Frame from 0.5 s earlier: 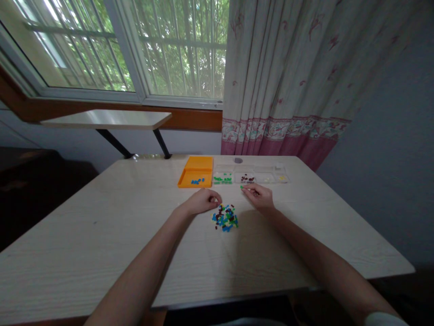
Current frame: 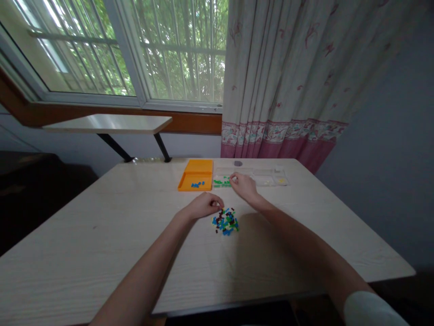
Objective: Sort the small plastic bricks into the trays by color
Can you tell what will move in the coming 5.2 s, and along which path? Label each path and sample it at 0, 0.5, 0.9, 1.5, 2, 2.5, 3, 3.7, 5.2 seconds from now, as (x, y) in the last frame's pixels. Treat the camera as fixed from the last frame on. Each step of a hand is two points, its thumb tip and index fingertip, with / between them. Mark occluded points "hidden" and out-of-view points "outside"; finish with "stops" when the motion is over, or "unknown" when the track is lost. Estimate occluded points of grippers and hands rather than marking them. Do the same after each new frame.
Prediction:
small yellow brick: (222, 208) (222, 208) (222, 207) (227, 202) (246, 183) (244, 185) (284, 178) hidden hidden
small dark brown brick: hidden hidden hidden hidden hidden hidden hidden (223, 211) (247, 184)
left hand: (219, 209)/(223, 209) (215, 207)/(222, 208) (219, 206)/(221, 207) (227, 202)/(227, 203) (218, 206)/(220, 208) (219, 207)/(220, 210) (218, 207)/(220, 210) (223, 211)/(224, 212) (218, 206)/(218, 209)
right hand: (232, 179)/(232, 178) (237, 194)/(234, 192) (233, 203)/(230, 201) (231, 204)/(230, 201) (250, 186)/(248, 184) (246, 188)/(245, 187) (287, 176)/(288, 175) (261, 181)/(259, 179) (248, 187)/(247, 185)

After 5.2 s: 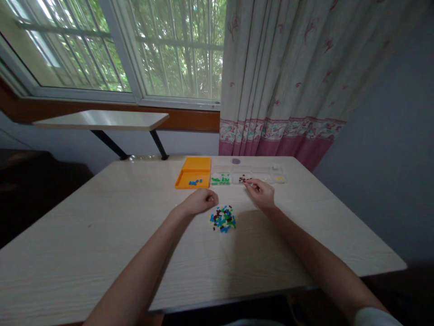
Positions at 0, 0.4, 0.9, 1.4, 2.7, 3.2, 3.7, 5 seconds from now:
small yellow brick: hidden hidden hidden hidden hidden hidden (226, 198) (242, 186)
left hand: (215, 204)/(216, 207) (213, 203)/(216, 206) (213, 203)/(215, 206) (214, 203)/(215, 206) (217, 207)/(221, 208) (219, 207)/(222, 207) (224, 200)/(225, 200) (215, 204)/(217, 206)
right hand: (246, 184)/(245, 183) (249, 182)/(248, 181) (248, 183)/(247, 181) (251, 176)/(251, 175) (233, 203)/(230, 203) (232, 202)/(230, 202) (229, 201)/(227, 199) (244, 187)/(243, 185)

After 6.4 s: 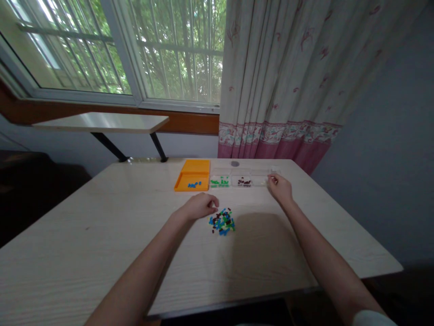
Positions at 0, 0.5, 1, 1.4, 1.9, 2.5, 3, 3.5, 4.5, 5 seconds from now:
small blue brick: (218, 208) (224, 203) (226, 202) (227, 201) (227, 200) (217, 184) (214, 183) (182, 179) (182, 185) (182, 185)
small dark brown brick: hidden hidden hidden hidden hidden (229, 210) (231, 210) (231, 209) (229, 199) (228, 197)
left hand: (216, 210)/(217, 209) (219, 204)/(223, 204) (225, 203)/(225, 205) (226, 203)/(225, 203) (226, 202)/(225, 203) (215, 186)/(214, 185) (213, 185)/(212, 183) (186, 178)/(183, 179) (225, 199)/(226, 199) (225, 200)/(227, 201)
right hand: (270, 178)/(268, 176) (229, 206)/(226, 204) (228, 205)/(227, 203) (230, 203)/(229, 201) (230, 203)/(229, 201) (231, 209)/(231, 208) (234, 208)/(230, 208) (234, 209)/(232, 209) (232, 200)/(231, 200) (232, 199)/(229, 198)

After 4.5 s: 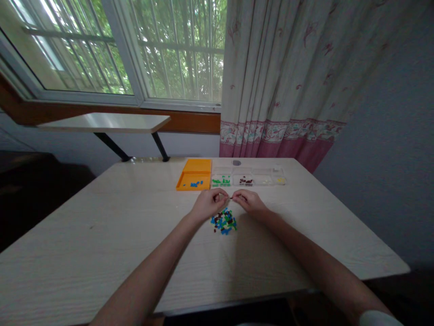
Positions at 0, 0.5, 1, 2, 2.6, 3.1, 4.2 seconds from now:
small dark brown brick: (231, 198) (230, 197) (234, 192) (247, 181) (247, 183) hidden hidden
left hand: (227, 199)/(227, 198) (227, 199)/(228, 200) (226, 196)/(227, 193) (221, 208)/(223, 211) (221, 209)/(222, 212) (221, 212)/(224, 213) (231, 201)/(226, 206)
right hand: (234, 199)/(232, 199) (233, 199)/(231, 197) (238, 194)/(236, 193) (250, 183)/(248, 182) (251, 186)/(248, 185) (235, 205)/(231, 206) (230, 204)/(230, 202)

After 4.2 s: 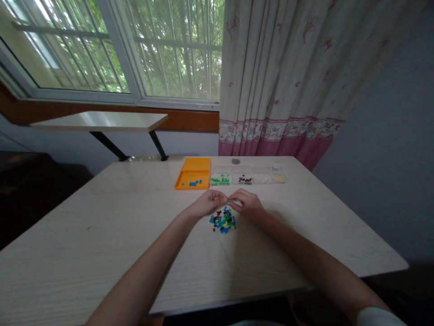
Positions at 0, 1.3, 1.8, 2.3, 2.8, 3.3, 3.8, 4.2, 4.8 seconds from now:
small green brick: (227, 200) (242, 186) (231, 178) hidden hidden hidden hidden hidden hidden
small white brick: hidden hidden hidden hidden hidden (214, 212) (217, 207) (219, 205) (226, 205)
left hand: (230, 200)/(226, 205) (224, 204)/(223, 209) (224, 204)/(222, 208) (222, 205)/(221, 209) (208, 219)/(210, 217) (213, 215)/(215, 215) (212, 207)/(217, 207) (217, 205)/(219, 207) (226, 206)/(226, 206)
right hand: (229, 203)/(229, 201) (244, 188)/(242, 185) (234, 180)/(233, 178) (232, 182)/(230, 182) (232, 206)/(229, 207) (232, 206)/(230, 206) (232, 206)/(230, 207) (232, 206)/(230, 206) (229, 207)/(227, 205)

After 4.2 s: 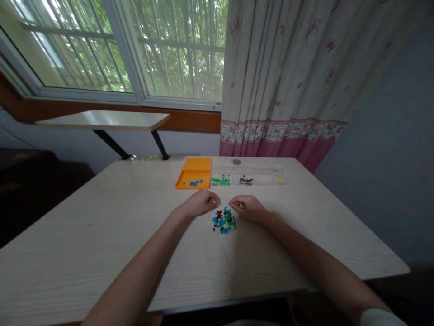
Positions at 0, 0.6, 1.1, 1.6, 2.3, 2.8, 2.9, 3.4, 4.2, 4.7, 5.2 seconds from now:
small white brick: (219, 205) (226, 205) (249, 181) (248, 183) (267, 177) hidden hidden hidden hidden hidden hidden
small white brick: hidden hidden hidden hidden hidden (225, 205) (227, 204) (227, 202) (235, 193) (254, 181) (253, 181)
left hand: (218, 205)/(219, 207) (226, 206)/(226, 206) (211, 220)/(204, 219) (211, 225)/(203, 226) (211, 225)/(209, 224) (222, 209)/(222, 210) (225, 205)/(225, 206) (228, 202)/(228, 205) (219, 202)/(220, 205) (214, 204)/(215, 208) (215, 205)/(216, 209)
right hand: (232, 206)/(230, 206) (229, 207)/(227, 205) (252, 184)/(250, 182) (251, 186)/(248, 184) (269, 177)/(269, 176) (248, 189)/(246, 187) (234, 201)/(234, 198) (229, 206)/(231, 204) (238, 195)/(238, 194) (254, 182)/(253, 181) (254, 183)/(253, 181)

